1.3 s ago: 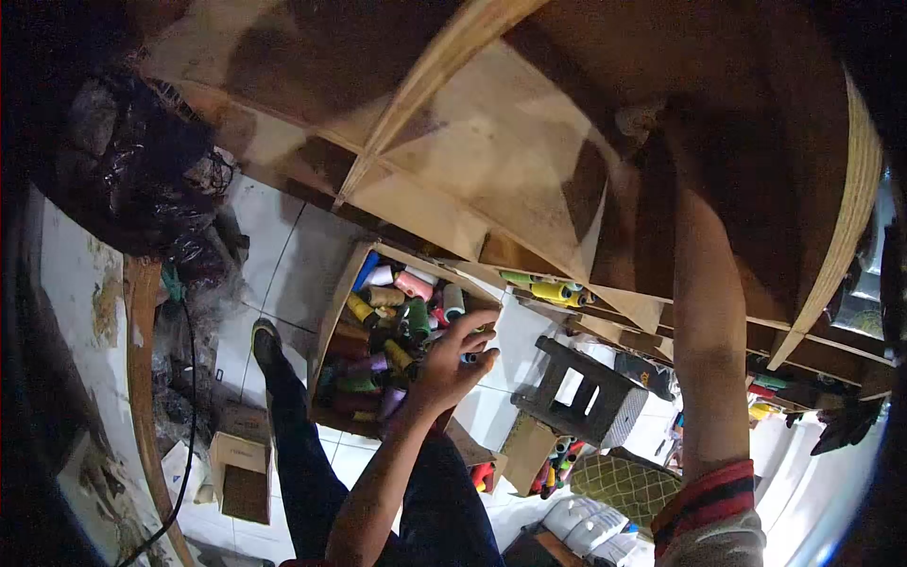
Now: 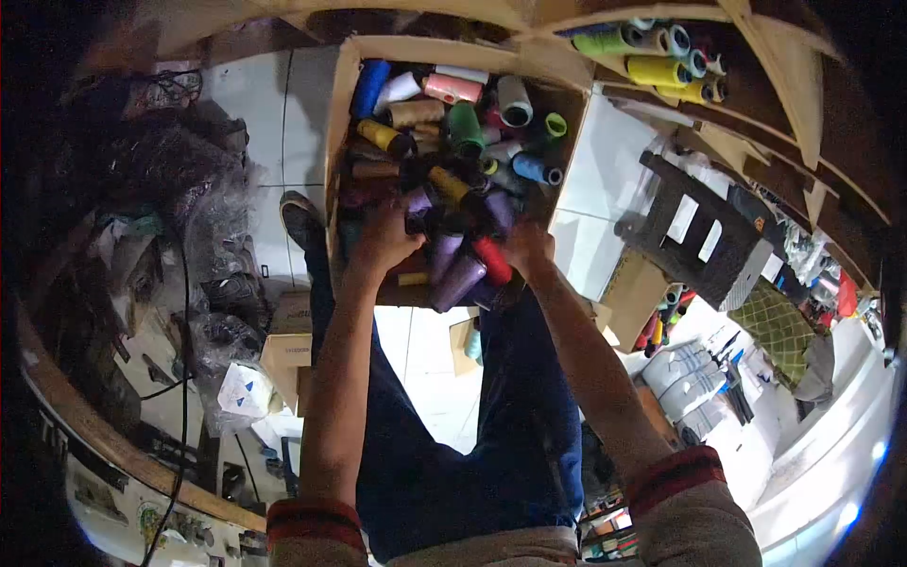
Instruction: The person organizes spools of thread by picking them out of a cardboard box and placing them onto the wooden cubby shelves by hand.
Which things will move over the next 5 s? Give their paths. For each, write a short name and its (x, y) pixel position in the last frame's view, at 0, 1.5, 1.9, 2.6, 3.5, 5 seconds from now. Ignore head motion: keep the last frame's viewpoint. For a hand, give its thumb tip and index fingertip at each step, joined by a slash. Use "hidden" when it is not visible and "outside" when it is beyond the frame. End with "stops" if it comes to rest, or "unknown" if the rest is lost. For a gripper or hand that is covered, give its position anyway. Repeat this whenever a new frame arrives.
purple thread spool: (499, 213) hidden hidden outside outside hidden
purple thread spool: (415, 208) (376, 252) (384, 236) (388, 188) (352, 146) outside
bright green thread spool: hidden (343, 279) (366, 257) (372, 200) (337, 175) (336, 130)
left hand: (423, 228)/(416, 198) (324, 275)/(360, 243) (354, 248)/(384, 208) (368, 194)/(411, 153) (318, 174)/(344, 141) (293, 145)/(309, 113)
right hand: (498, 241)/(516, 223) (402, 217)/(403, 211) (424, 221)/(419, 206) outside (361, 110)/(355, 75) (346, 141)/(347, 114)

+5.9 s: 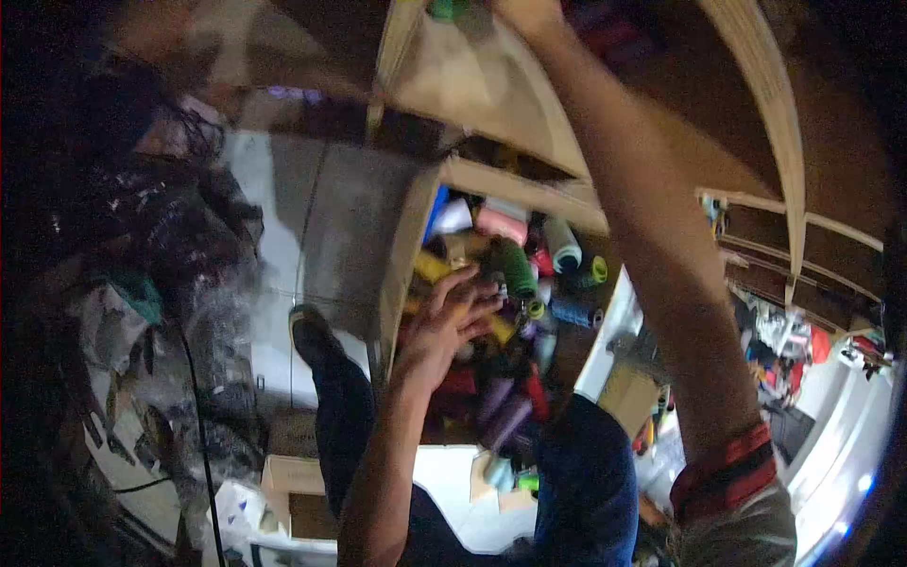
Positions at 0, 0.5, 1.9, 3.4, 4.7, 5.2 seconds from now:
green thread spool: (514, 268) (512, 264) (499, 306) (485, 284) hidden hidden
large grey-green thread spool: (561, 244) (561, 244) (455, 331) (450, 316) (447, 315) (444, 313)
left hand: (464, 297)/(470, 267) (458, 298)/(465, 295) (464, 306)/(475, 279) (435, 303)/(437, 278) (438, 294)/(453, 267) (445, 289)/(451, 270)
right hand: (485, 11)/(491, 3) (508, 277)/(522, 247) (573, 263)/(569, 241) (495, 272)/(488, 240) (481, 250)/(467, 243) (472, 282)/(466, 275)

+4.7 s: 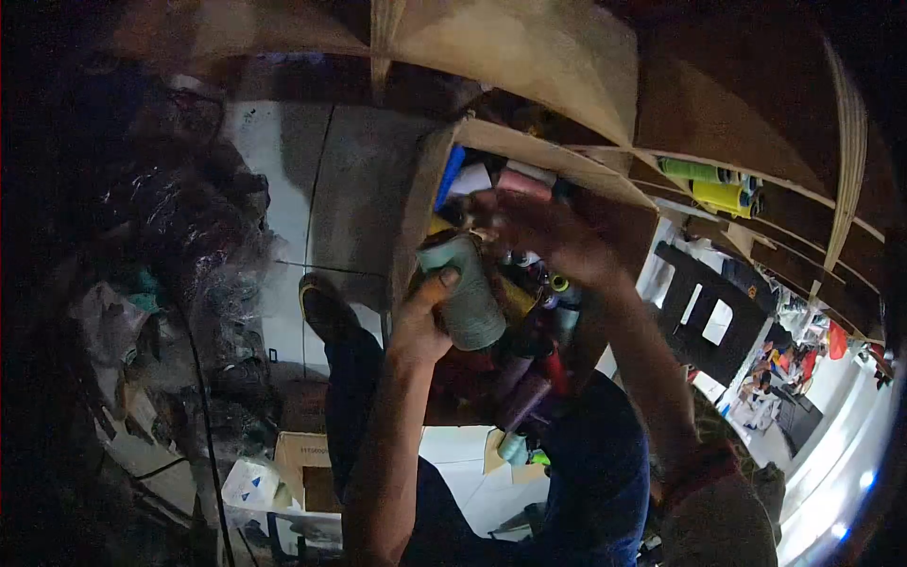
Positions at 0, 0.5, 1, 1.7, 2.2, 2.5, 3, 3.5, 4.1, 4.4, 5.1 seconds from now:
large grey-green thread spool: (462, 292) (483, 290) (476, 256) (509, 269) (499, 288) (508, 293) (528, 313) (550, 306) (529, 287) (522, 306) (515, 289)
dark grey spool with lime core: (567, 289) (567, 289) (567, 289) (565, 287) (564, 286) (538, 294) (469, 312) (442, 307) (438, 307) (446, 314) (450, 304)
light blue thread spool: (604, 285) (604, 285) (604, 285) (604, 285) (579, 278) (568, 279) (536, 229) (492, 299) (477, 290) (480, 297) (481, 285)
yellow thread spool: (516, 298) (516, 298) (516, 298) (516, 298) (516, 298) (516, 298) hidden hidden (589, 235) (590, 8) outside
left hand: (449, 275)/(468, 241) (459, 267)/(467, 242) (445, 256)/(465, 231) (483, 267)/(466, 239) (480, 268)/(477, 252) (469, 260)/(485, 246) (474, 299)/(477, 266) (454, 307)/(478, 248) (450, 301)/(473, 239) (452, 315)/(480, 243) (455, 297)/(472, 240)
right hand: (501, 222)/(485, 214) (489, 260)/(483, 249) (495, 309)/(486, 291) (566, 317)/(566, 291) (574, 295)/(577, 271) (563, 294)/(573, 264) (497, 261)/(524, 214) (571, 259)/(556, 240) (603, 240)/(575, 210) (582, 12)/(586, 8) outside

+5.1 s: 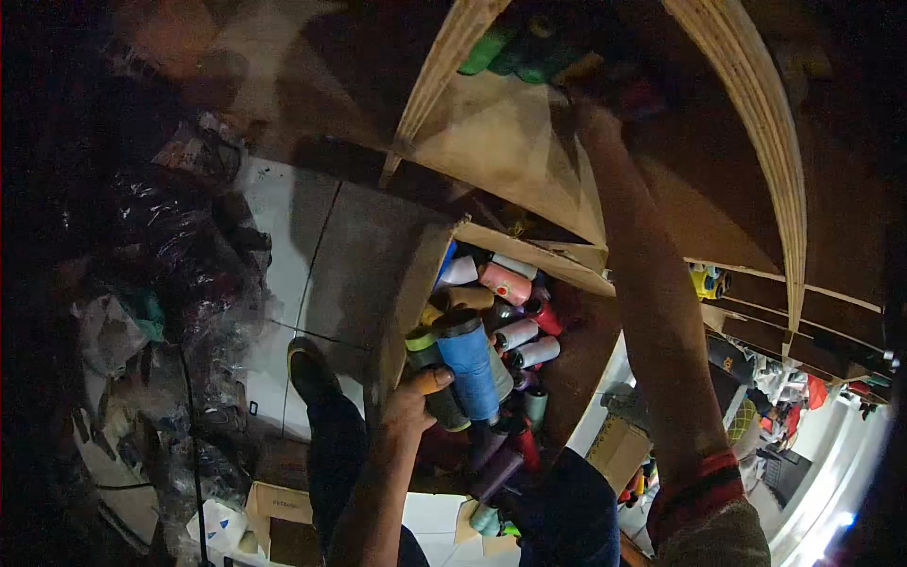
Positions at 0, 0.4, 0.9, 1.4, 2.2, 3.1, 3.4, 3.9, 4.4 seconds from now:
large grey-green thread spool: (497, 371) (496, 360) (474, 346) (466, 341) (476, 346) (622, 109) stops
dark grey spool with lime core: (438, 381) (438, 371) (442, 369) (438, 368) (448, 368) (450, 363) (454, 360) (481, 348) (647, 134)
light blue thread spool: (468, 367) (468, 350) (618, 167) (591, 89) stops
left hand: (445, 375)/(460, 328) (443, 361)/(456, 328) (452, 359)/(455, 321) (449, 360)/(454, 320) (460, 361)/(459, 321) (458, 348)/(466, 314) (458, 345)/(467, 313) (433, 339)/(454, 309) (436, 334)/(451, 304)
right hand: (569, 80)/(587, 75) (506, 350)/(495, 303) (634, 178)/(641, 155) (601, 114)/(608, 99) (555, 158)/(553, 147) (606, 123)/(617, 111) (585, 150)/(588, 136) (481, 321)/(480, 297) (644, 160)/(645, 151)

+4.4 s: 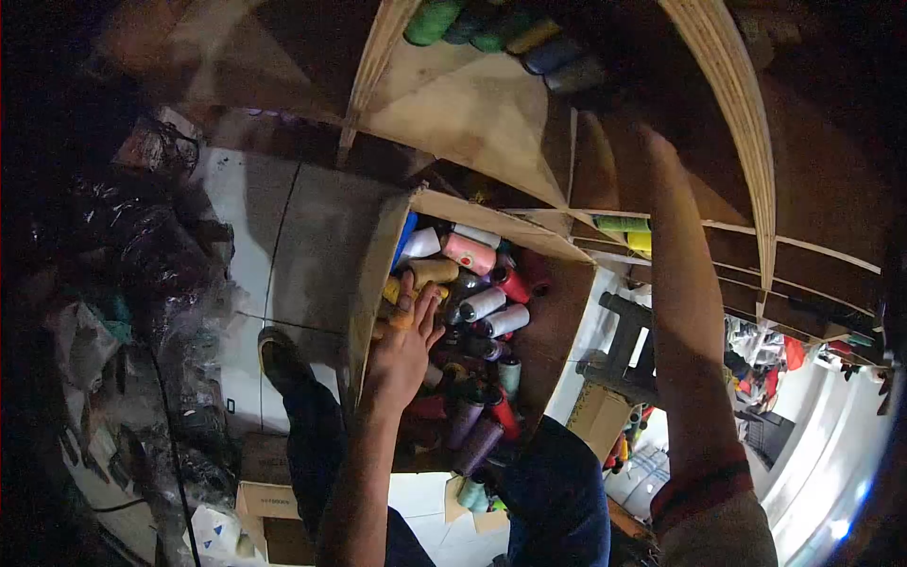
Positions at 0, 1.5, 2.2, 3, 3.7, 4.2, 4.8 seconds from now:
pale mint thread spool: (509, 376) (470, 338) (424, 353) (437, 348) (452, 343) (453, 333) (459, 328)
bright pink thread spool: (427, 407) (427, 407) (422, 409) (461, 341) (425, 351) (429, 338) (432, 335)
dark pink thread spool: hidden hidden hidden (431, 347) (388, 347) (394, 340) (399, 342)
left hand: (399, 303)/(413, 273) (450, 327)/(454, 316) (425, 320)/(425, 314) (420, 322)/(448, 300) (396, 350)/(430, 293) (402, 342)/(428, 288) (410, 334)/(429, 293)
right hand: (603, 122)/(604, 113) (473, 367)/(497, 341) (426, 422)/(423, 404) (446, 378)/(467, 330) (457, 376)/(471, 349) (439, 402)/(458, 370) (447, 351)/(463, 347)

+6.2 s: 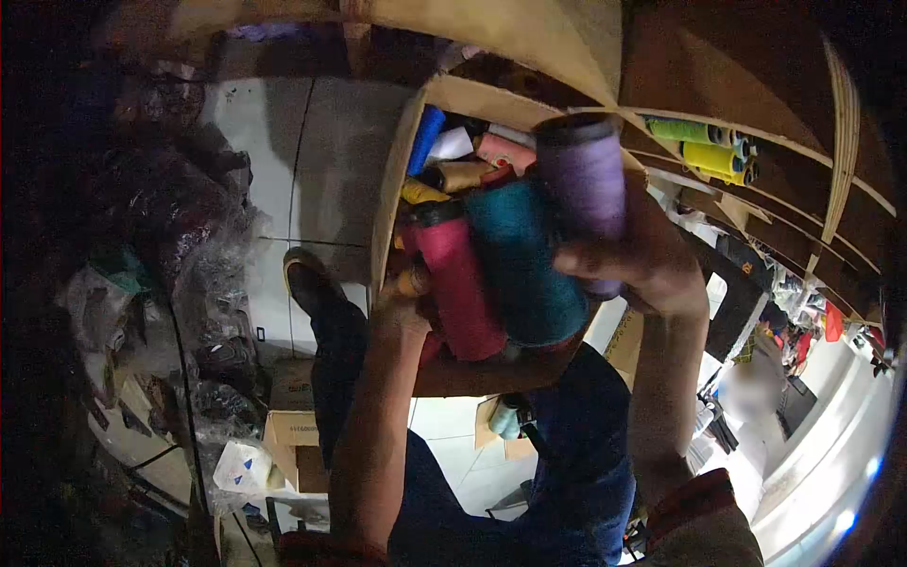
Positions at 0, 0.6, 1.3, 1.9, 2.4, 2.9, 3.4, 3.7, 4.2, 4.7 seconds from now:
pale mint thread spool: hidden hidden hidden hidden hidden hidden hidden (471, 258) (482, 255) (475, 216)
bright pink thread spool: (458, 285) (437, 288) (427, 292) (406, 303) (407, 305) (398, 296) (420, 269) (416, 275) (433, 273) (436, 231)
dark pink thread spool: (417, 276) hidden hidden hidden hidden hidden hidden hidden (391, 247) (390, 243)
large teal thread spool: (523, 261) (517, 262) (496, 283) (472, 300) (471, 298) (462, 275) (473, 231) outside outside outside
lavender thread spool: (585, 198) (595, 188) (570, 206) outside outside outside stops
left hand: (445, 235)/(457, 197) (435, 225)/(459, 175) (418, 219)/(451, 169) (431, 222)/(481, 172) (437, 249)/(498, 206) (404, 234)/(466, 187) (364, 233)/(415, 190) (378, 228)/(456, 182) (397, 206)/(478, 206) (385, 226)/(433, 172)
right hand: (555, 266)/(546, 171) (582, 214)/(563, 157) (552, 280)/(542, 168) (552, 30)/(567, 5) outside (428, 33)/(454, 12) (485, 268)/(479, 172) outside outside (501, 89)/(516, 38)

